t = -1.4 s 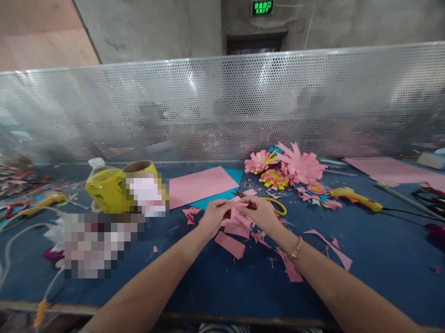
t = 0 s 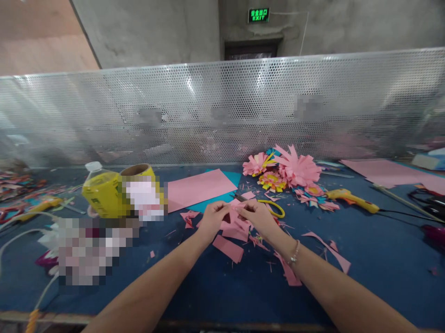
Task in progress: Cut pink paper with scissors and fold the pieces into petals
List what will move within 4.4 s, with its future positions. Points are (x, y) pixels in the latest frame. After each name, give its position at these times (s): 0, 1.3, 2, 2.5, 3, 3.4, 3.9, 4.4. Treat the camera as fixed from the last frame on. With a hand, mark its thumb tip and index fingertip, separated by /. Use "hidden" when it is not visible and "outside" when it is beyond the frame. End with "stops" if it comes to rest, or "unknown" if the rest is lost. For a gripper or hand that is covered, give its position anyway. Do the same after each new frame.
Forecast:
left hand: (232, 206)/(230, 213) (236, 209)/(231, 208) (238, 208)/(234, 209) (241, 210)/(238, 212) (240, 210)/(237, 210) (240, 211)/(235, 212) (235, 209)/(234, 205) (235, 207)/(231, 205)
right hand: (237, 208)/(237, 212) (242, 207)/(240, 208) (242, 205)/(245, 203) (241, 205)/(241, 206) (241, 207)/(240, 201) (241, 207)/(241, 205) stops

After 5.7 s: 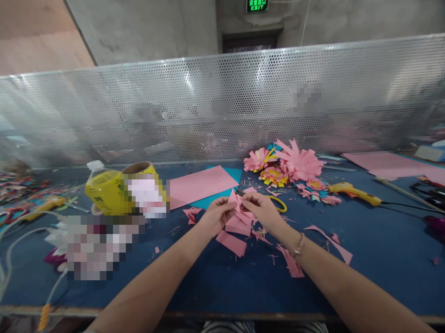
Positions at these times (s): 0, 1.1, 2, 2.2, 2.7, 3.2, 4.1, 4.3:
right hand: (242, 202)/(242, 202) (244, 205)/(243, 205) (245, 204)/(242, 206) (245, 205)/(241, 208) (243, 208)/(237, 206) (243, 212)/(237, 210) (245, 207)/(237, 206) (246, 207)/(237, 206)

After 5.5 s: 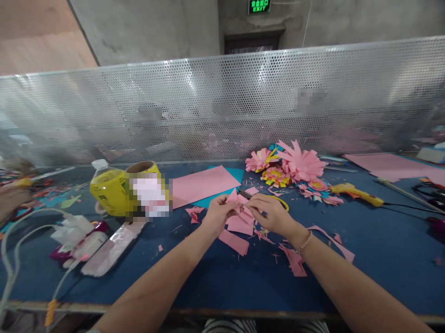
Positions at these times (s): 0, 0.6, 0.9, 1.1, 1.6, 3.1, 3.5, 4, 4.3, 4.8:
left hand: (240, 203)/(238, 202) (242, 202)/(241, 207) (242, 202)/(239, 208) (243, 202)/(240, 208) (243, 201)/(240, 206) (234, 192)/(232, 197) (240, 197)/(239, 202) (242, 200)/(241, 202) stops
right hand: (251, 208)/(246, 210) (243, 209)/(253, 217) (243, 207)/(250, 218) (244, 207)/(249, 217) (245, 204)/(250, 212) (262, 248)/(254, 238) (245, 204)/(242, 202) (246, 204)/(245, 202) stops

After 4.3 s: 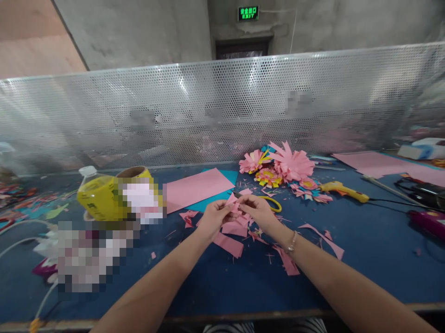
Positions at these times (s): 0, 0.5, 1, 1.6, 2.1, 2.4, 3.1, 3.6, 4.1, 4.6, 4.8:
right hand: (240, 206)/(239, 204) (239, 207)/(238, 206) (239, 205)/(237, 203) (238, 205)/(238, 204) (240, 208)/(241, 207) (240, 210)/(241, 208) (240, 208)/(241, 210) (242, 208)/(239, 209) (241, 209)/(240, 211) (240, 210)/(237, 213) (240, 213)/(236, 214)

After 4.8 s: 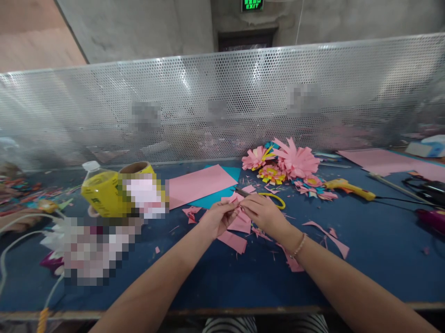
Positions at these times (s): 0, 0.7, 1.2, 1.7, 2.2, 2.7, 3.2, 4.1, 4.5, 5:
left hand: (237, 203)/(236, 202) (238, 202)/(236, 203) (243, 205)/(239, 206) (246, 209)/(241, 210) (247, 208)/(242, 210) (247, 208)/(238, 212) (246, 207)/(241, 211) (243, 204)/(238, 214) (236, 197)/(237, 204) (239, 207)/(239, 201)
right hand: (244, 209)/(239, 210) (247, 211)/(239, 210) (249, 203)/(249, 208) (242, 208)/(250, 217) (244, 205)/(249, 213) (244, 207)/(250, 215) (242, 207)/(247, 219) (242, 202)/(246, 210) (243, 201)/(248, 209) (243, 202)/(243, 199)

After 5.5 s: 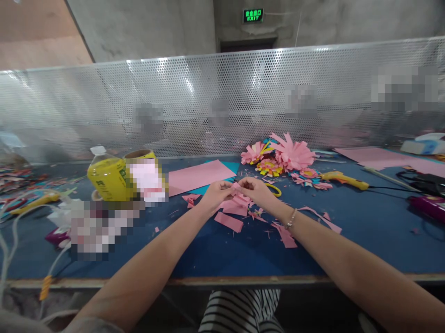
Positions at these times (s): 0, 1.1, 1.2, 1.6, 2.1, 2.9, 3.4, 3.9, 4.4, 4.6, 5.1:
right hand: (237, 188)/(239, 189) (239, 189)/(238, 189) (239, 189)/(238, 189) (238, 189)/(238, 189) (236, 189)/(239, 189) (239, 190)/(239, 188) (238, 191)/(241, 189) (241, 190)/(240, 187) (240, 189)/(240, 188) (241, 189)/(241, 189) (246, 189)/(242, 191)

